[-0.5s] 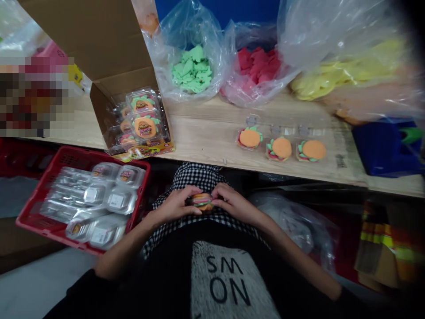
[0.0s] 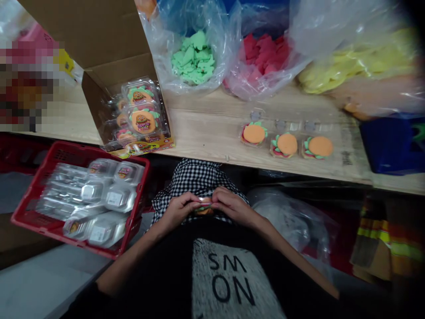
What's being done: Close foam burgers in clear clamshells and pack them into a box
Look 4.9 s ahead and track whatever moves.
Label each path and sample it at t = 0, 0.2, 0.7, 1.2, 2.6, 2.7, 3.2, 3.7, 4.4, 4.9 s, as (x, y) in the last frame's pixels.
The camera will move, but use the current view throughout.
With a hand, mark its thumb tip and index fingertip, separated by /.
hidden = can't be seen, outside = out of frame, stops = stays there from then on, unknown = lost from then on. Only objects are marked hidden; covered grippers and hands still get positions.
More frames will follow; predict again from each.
foam burger in clear clamshell: (203, 206) (204, 202) (200, 202) (201, 200) (203, 180) (202, 178) (205, 197) (198, 191) (193, 193) (195, 193)
left hand: (198, 205)/(200, 204) (201, 200)/(202, 200) (201, 195)/(198, 197) (205, 187)/(203, 188) (196, 172)/(193, 174) (195, 171)/(192, 174) (195, 189)/(195, 188) (190, 182)/(189, 182) (190, 183)/(187, 184) (193, 183)/(192, 184)
right hand: (212, 205)/(218, 209) (213, 204)/(218, 208) (207, 197)/(214, 200) (210, 188)/(210, 191) (215, 171)/(217, 178) (216, 170)/(217, 176) (202, 189)/(210, 192) (202, 184)/(208, 184) (201, 187)/(206, 188) (201, 186)/(208, 188)

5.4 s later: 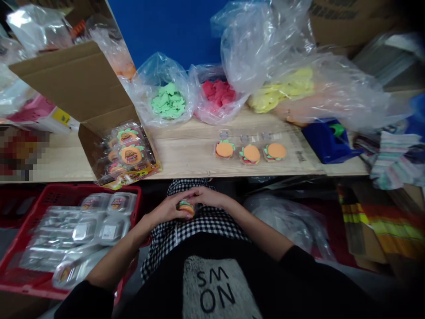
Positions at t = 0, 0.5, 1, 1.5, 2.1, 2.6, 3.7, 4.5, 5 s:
foam burger in clear clamshell: (186, 207) (184, 206) (190, 196) (195, 181) (202, 171) (207, 172) (192, 195) (188, 206) (185, 205)
left hand: (190, 216)/(194, 192) (187, 207)/(191, 194) (191, 191)/(189, 178) (195, 177)/(189, 161) (193, 165)/(193, 157) (201, 168)/(193, 155) (189, 196)/(183, 186) (183, 207)/(184, 200) (181, 206)/(186, 202)
right hand: (187, 203)/(188, 201) (255, 168)/(253, 169) (357, 137)/(359, 140) (351, 137)/(358, 141) (351, 151)/(358, 159) (296, 156)/(294, 150) (203, 190)/(206, 187) (194, 206)/(197, 204) (190, 207)/(193, 204)

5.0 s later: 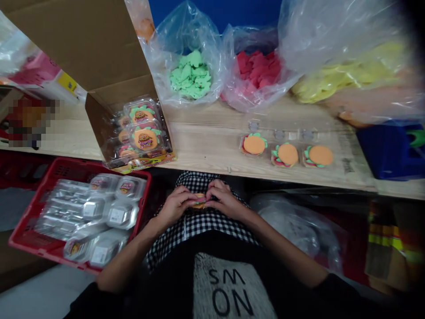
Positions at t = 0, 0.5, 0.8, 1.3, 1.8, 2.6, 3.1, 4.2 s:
left hand: (195, 203)/(201, 199) (194, 202)/(198, 201) (195, 200)/(197, 200) (196, 202)/(197, 203) (195, 202)/(197, 202) (196, 203)/(197, 204) (196, 205)/(198, 206) (191, 204)/(186, 193)
right hand: (205, 204)/(207, 202) (202, 205)/(206, 203) (215, 189)/(209, 183) (197, 203)/(197, 201) (208, 197)/(207, 195) (200, 205)/(203, 203) (200, 205)/(206, 205) (190, 190)/(195, 192)

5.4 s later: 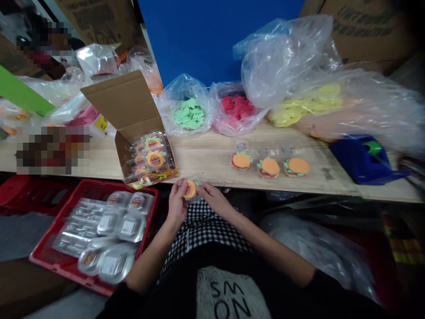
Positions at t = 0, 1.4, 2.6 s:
foam burger in clear clamshell: (189, 190) (196, 218) (129, 118)
left hand: (187, 184)/(184, 182) (192, 209)/(192, 212) (131, 127)/(128, 110)
right hand: (198, 188)/(201, 194) (203, 214)/(208, 219) (192, 189)/(192, 192)

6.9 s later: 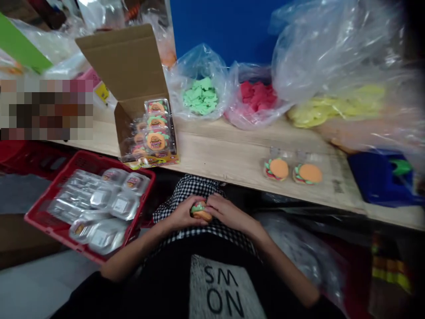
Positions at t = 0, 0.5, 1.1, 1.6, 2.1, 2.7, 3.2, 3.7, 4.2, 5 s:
foam burger in clear clamshell: (201, 211) (202, 212) (198, 197) (201, 197) (204, 214) (199, 210) (190, 211) (185, 209) (181, 216) (187, 210)
left hand: (205, 224)/(204, 200) (202, 203)/(201, 205) (198, 197)/(197, 183) (203, 201)/(199, 186) (203, 209)/(201, 206) (199, 199)/(200, 203) (185, 202)/(189, 201) (177, 202)/(180, 203) (182, 210)/(186, 211) (187, 204)/(187, 205)
right hand: (205, 207)/(208, 212) (205, 210)/(211, 215) (205, 188)/(209, 195) (212, 190)/(215, 197) (208, 202)/(213, 209) (205, 204)/(209, 211) (201, 208)/(204, 211) (193, 205)/(196, 209) (187, 212)/(194, 217) (190, 202)/(197, 209)

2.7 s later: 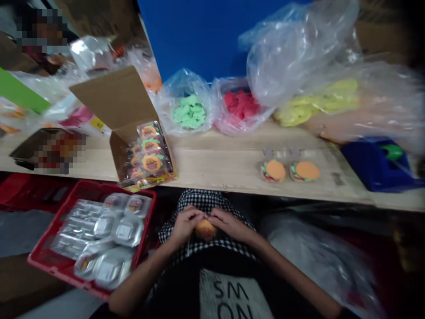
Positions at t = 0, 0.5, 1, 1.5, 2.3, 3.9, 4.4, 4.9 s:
foam burger in clear clamshell: (205, 229) (197, 230) (191, 229) (188, 238) (193, 231) (217, 168) (220, 162) (224, 168)
left hand: (204, 217)/(206, 220) (190, 222)/(195, 219) (182, 223)/(185, 223) (188, 231)/(192, 231) (192, 224)/(192, 224) (214, 164)/(218, 158) (217, 157)/(217, 155) (221, 164)/(222, 162)
right hand: (210, 221)/(216, 227) (207, 226)/(211, 228) (199, 223)/(202, 228) (193, 232)/(202, 236) (195, 221)/(203, 227) outside (337, 181)/(338, 176) (239, 174)/(248, 166)

